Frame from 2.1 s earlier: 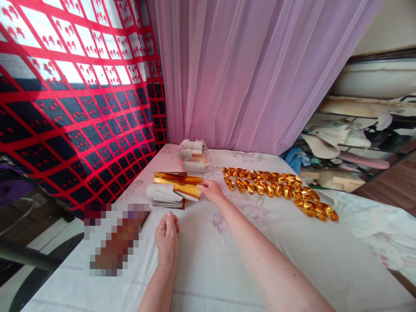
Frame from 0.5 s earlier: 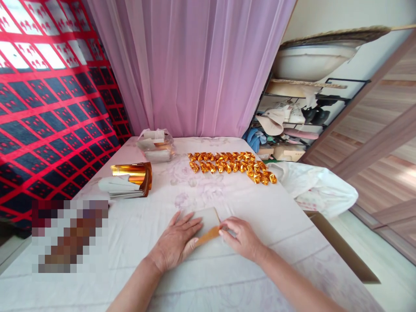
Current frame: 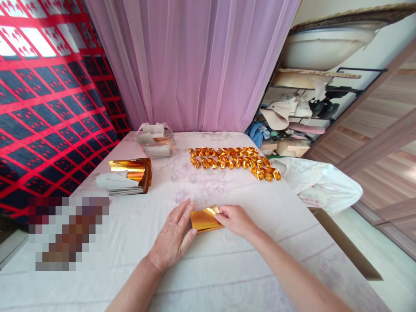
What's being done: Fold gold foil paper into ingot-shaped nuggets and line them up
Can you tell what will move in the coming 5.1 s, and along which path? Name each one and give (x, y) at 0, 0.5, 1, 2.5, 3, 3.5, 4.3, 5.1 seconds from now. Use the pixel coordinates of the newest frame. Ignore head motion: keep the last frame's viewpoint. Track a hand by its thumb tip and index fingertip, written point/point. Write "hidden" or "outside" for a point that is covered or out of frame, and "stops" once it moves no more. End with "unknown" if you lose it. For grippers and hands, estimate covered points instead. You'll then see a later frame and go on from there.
left hand: (195, 230)/(196, 206) (215, 257)/(215, 225) stops
right hand: (216, 216)/(220, 223) (216, 213)/(218, 220) (218, 211)/(219, 216) (218, 210)/(221, 216) (219, 210)/(221, 215) (219, 210)/(221, 215) (219, 210)/(221, 214) (218, 210)/(214, 208)

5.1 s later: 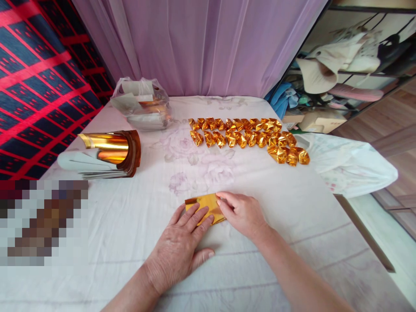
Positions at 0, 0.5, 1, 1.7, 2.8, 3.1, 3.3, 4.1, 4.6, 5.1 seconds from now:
gold foil paper sheet: (205, 211) (204, 210) (204, 210) (205, 211) (207, 204) (203, 210) (200, 220) (199, 208) stops
left hand: (213, 254)/(213, 218) (213, 253)/(214, 218) (212, 252)/(213, 219) (212, 252)/(214, 219) (209, 242)/(213, 215) (192, 219)/(184, 192) (189, 217)/(185, 199) (189, 198)/(186, 198) stops
right hand: (221, 200)/(215, 197) (218, 216)/(214, 199) (219, 212)/(215, 197) (219, 200)/(219, 196) (219, 195)/(224, 196) (220, 204)/(226, 204) (217, 213)/(222, 214) (214, 195)/(211, 197) stops

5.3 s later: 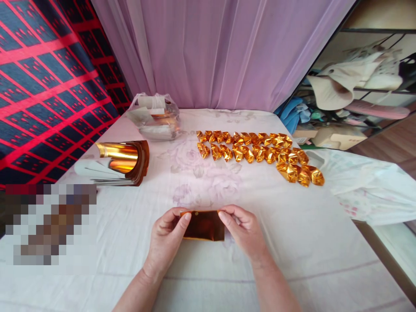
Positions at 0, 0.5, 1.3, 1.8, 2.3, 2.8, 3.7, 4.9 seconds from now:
left hand: (191, 215)/(189, 216) (189, 215)/(187, 216) (189, 214)/(188, 216) (189, 214)/(187, 217) (189, 213)/(188, 210) (189, 213)/(190, 208) (189, 214)/(190, 208) (194, 224)/(191, 214)
right hand: (219, 213)/(217, 219) (220, 214)/(217, 218) (220, 214)/(218, 218) (221, 213)/(218, 219) (220, 211)/(216, 214) (220, 209)/(215, 213) (219, 210)/(216, 214) (216, 233)/(213, 215)

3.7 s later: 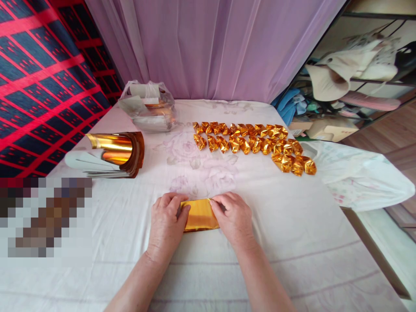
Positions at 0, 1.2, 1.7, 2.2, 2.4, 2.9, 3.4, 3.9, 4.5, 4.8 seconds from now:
left hand: (185, 204)/(187, 199) (190, 213)/(188, 204) stops
right hand: (215, 200)/(212, 204) (212, 222)/(210, 205) (220, 224)/(210, 206) (226, 207)/(217, 201) (219, 209)/(212, 206) (216, 224)/(206, 223) (223, 225)/(210, 222) (221, 224)/(212, 222) (209, 226)/(203, 224) (206, 226)/(202, 225)

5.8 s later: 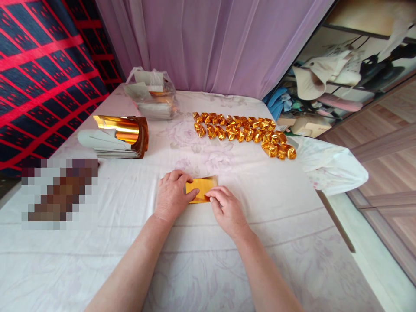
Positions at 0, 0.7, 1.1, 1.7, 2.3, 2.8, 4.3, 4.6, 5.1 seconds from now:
left hand: (194, 190)/(191, 182) (195, 189)/(191, 182) (195, 190)/(191, 182) (195, 190)/(191, 183) (195, 189)/(191, 182) (194, 198)/(191, 182) (200, 218)/(198, 199) (199, 222)/(197, 199) (198, 222)/(197, 198)
right hand: (213, 198)/(204, 198) (204, 200)/(202, 203) (204, 199)/(202, 201) (199, 200)/(201, 201) (210, 199)/(203, 199) (209, 198)/(201, 199) (203, 206)/(195, 199) (205, 216)/(200, 200) (218, 213)/(219, 195)

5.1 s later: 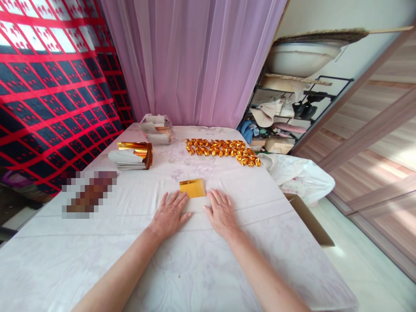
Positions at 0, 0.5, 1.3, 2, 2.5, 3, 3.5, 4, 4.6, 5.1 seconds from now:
left hand: (191, 213)/(189, 197) (189, 212)/(191, 197) (189, 209)/(191, 198) (185, 212)/(185, 199) (186, 212)/(184, 200) (186, 211)/(185, 200) (196, 211)/(196, 201) (184, 200)/(185, 198) (185, 197)/(185, 197) (184, 195)/(185, 197)
right hand: (205, 206)/(206, 193) (196, 211)/(195, 198) (199, 211)/(199, 197) (200, 211)/(201, 198) (191, 212)/(190, 200) (205, 209)/(202, 199) (205, 209)/(203, 199) (207, 206)/(204, 199) (206, 199)/(201, 196) (205, 197)/(202, 196)

